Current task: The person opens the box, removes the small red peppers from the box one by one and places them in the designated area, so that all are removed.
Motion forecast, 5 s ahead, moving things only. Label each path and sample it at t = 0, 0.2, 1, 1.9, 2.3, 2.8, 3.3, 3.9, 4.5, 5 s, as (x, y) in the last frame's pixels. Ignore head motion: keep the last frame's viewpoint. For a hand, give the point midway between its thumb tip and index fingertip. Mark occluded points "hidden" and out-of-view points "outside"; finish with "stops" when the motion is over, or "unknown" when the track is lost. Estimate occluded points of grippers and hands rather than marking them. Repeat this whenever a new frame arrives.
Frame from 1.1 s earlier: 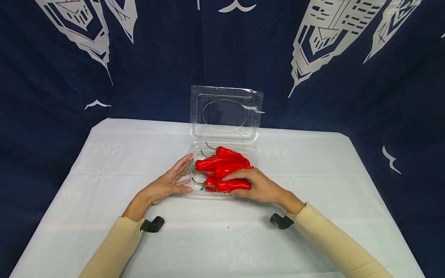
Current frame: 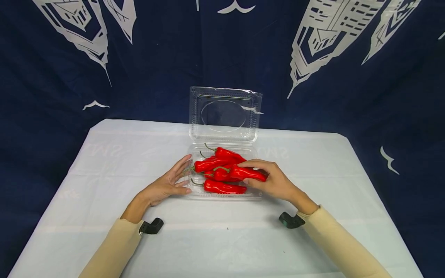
small red pepper: (247, 174) (250, 172) (269, 165) (293, 155) (304, 155) (317, 158) (321, 162) stops
right hand: (246, 176) (250, 173) (268, 167) (296, 151) (307, 152) (322, 155) (327, 157) stops

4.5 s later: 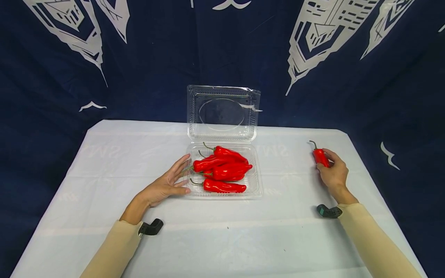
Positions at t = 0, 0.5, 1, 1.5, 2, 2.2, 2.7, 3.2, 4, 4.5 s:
right hand: (327, 156) (326, 157) (324, 157) (322, 157) (324, 157) (324, 157) (324, 154) (317, 147) (283, 153) (266, 159)

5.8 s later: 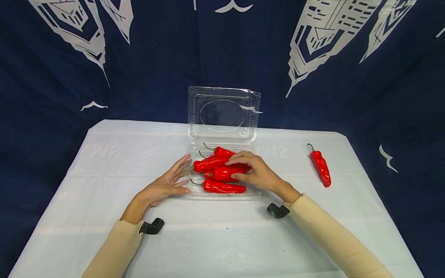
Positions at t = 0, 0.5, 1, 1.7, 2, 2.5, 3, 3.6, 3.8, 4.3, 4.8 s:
small red pepper: (228, 173) (228, 174) (228, 174) (228, 174) (228, 174) (228, 173) (231, 169) (236, 165) (239, 163) (247, 159) (261, 155)
right hand: (234, 172) (230, 174) (230, 175) (229, 176) (229, 175) (230, 174) (231, 171) (235, 167) (237, 164) (246, 160) (262, 155)

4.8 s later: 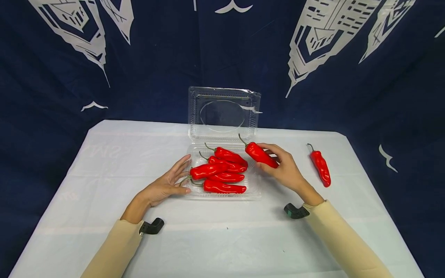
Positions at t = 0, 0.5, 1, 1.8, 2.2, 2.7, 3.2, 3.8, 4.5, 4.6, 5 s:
small red pepper: (261, 155) (278, 156) (293, 157) (306, 159) (304, 161) (305, 163) (307, 163) (309, 163) (309, 164) (309, 163) (310, 166)
right hand: (262, 155) (281, 155) (295, 156) (307, 157) (306, 159) (305, 161) (308, 161) (311, 161) (309, 161) (309, 160) (303, 157)

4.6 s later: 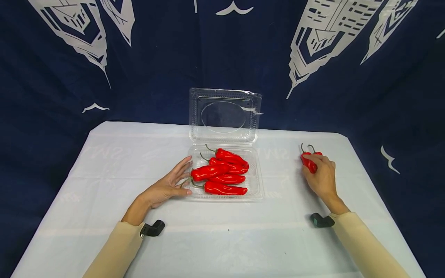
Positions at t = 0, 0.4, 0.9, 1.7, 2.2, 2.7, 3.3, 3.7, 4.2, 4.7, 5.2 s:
right hand: (310, 162) (304, 158) (290, 156) (266, 160) (247, 165) (228, 169) (215, 169) (212, 172) (210, 173) stops

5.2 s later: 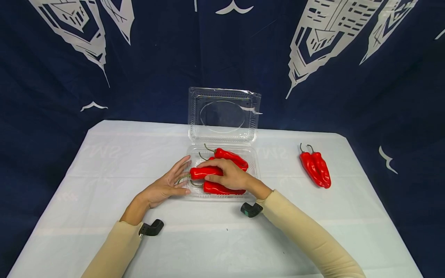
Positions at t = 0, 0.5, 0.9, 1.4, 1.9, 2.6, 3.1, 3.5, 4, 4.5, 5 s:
small red pepper: (207, 172) (208, 171) (210, 170) (216, 165) (223, 162) (243, 152) (260, 153) (272, 153) (283, 156) (284, 162) (286, 163)
right hand: (207, 174) (208, 173) (209, 171) (215, 167) (223, 163) (244, 153) (261, 152) (274, 153) (286, 155) (288, 162) (289, 163)

